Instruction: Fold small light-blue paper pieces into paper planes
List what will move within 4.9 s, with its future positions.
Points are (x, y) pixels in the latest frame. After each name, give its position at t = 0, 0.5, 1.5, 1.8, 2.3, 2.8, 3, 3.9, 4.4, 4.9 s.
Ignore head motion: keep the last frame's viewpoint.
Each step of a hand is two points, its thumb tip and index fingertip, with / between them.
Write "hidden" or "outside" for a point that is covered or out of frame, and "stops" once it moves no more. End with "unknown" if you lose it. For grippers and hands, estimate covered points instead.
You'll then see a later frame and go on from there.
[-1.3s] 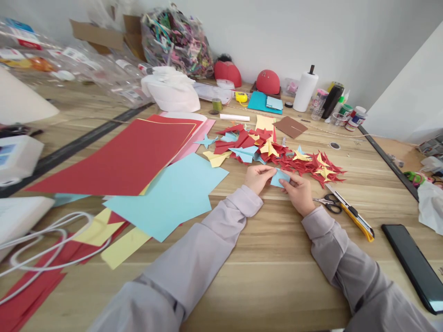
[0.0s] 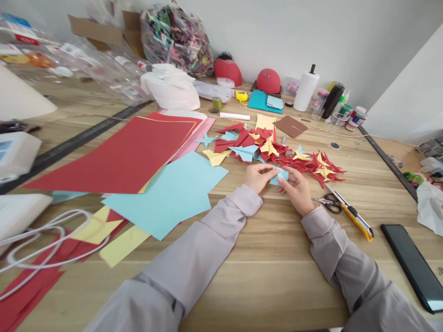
right hand: (278, 180)/(281, 167) (279, 179)/(283, 168) (278, 180)/(282, 178) (279, 180)/(284, 176) (279, 181)/(284, 175) (279, 180)/(278, 172) (280, 180)/(278, 173) (279, 178)/(278, 175) (279, 178)/(279, 175) (281, 179)/(282, 170)

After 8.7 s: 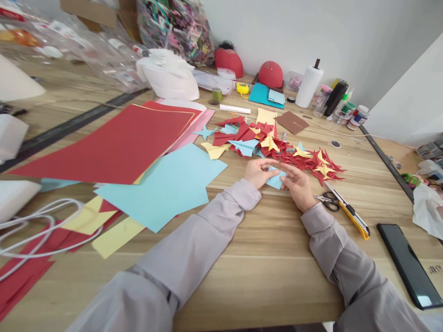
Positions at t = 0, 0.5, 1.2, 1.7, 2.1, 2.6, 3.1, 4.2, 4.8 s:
small light-blue folded paper: (276, 178) (275, 172) (281, 180) (282, 180) (282, 181) (285, 180) (286, 179) (290, 173) (290, 174)
right hand: (280, 177)/(279, 164) (283, 175)/(286, 163) (283, 173)/(284, 175) (285, 171)/(286, 176) (284, 171)/(287, 180) (289, 169)/(293, 179) (291, 168)/(295, 178) (283, 172)/(289, 175) (287, 170)/(291, 175)

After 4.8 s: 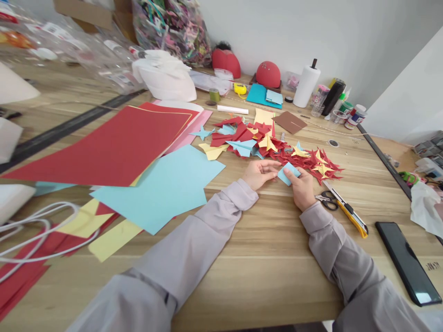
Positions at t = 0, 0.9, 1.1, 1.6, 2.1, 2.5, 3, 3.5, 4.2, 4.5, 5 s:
small light-blue folded paper: (288, 173) (286, 177) (285, 179) (285, 180) (285, 180) (285, 174) (286, 174) (285, 174) (281, 179) stops

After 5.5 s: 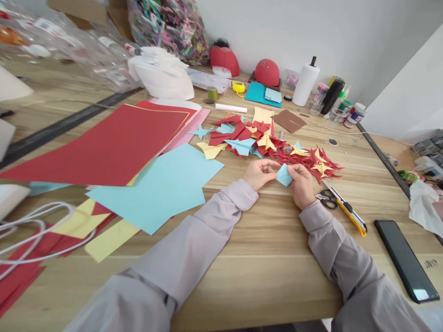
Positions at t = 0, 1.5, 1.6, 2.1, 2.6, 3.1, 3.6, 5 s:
small light-blue folded paper: (284, 175) (272, 178) (272, 177) (271, 176) (270, 174) (275, 172) (284, 171) (278, 173)
left hand: (279, 176)/(280, 167) (279, 169)/(274, 165) (279, 167)/(273, 165) (276, 165)/(271, 163) (274, 163)/(269, 161) (276, 165)/(271, 163) (284, 174)/(278, 171) (280, 170)/(277, 166)
right hand: (289, 166)/(290, 172) (275, 175)/(276, 180) (275, 177)/(277, 180) (275, 177)/(279, 182) (278, 179)/(277, 180) (280, 171)/(281, 175) (281, 170)/(283, 173) (283, 171)/(283, 167)

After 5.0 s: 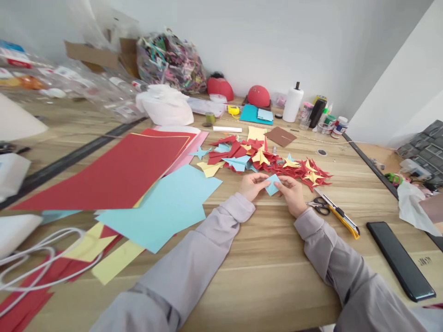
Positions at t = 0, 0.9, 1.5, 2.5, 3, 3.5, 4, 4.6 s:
small light-blue folded paper: (272, 184) (271, 187) (271, 193) (275, 193) (272, 190) (270, 188) (272, 189) (275, 193)
left hand: (273, 182)/(271, 179) (271, 182)/(271, 180) (274, 186)/(270, 180) (274, 186)/(271, 182) (273, 185)/(269, 180) (268, 180)/(265, 176) (271, 182)/(271, 183) (276, 191)/(272, 186)
right hand: (276, 182)/(276, 179) (273, 186)/(275, 181) (273, 186)/(274, 188) (280, 183)/(283, 191) (277, 186)/(278, 185) (274, 187)/(277, 181) (276, 186)/(276, 181) (277, 184)/(280, 188)

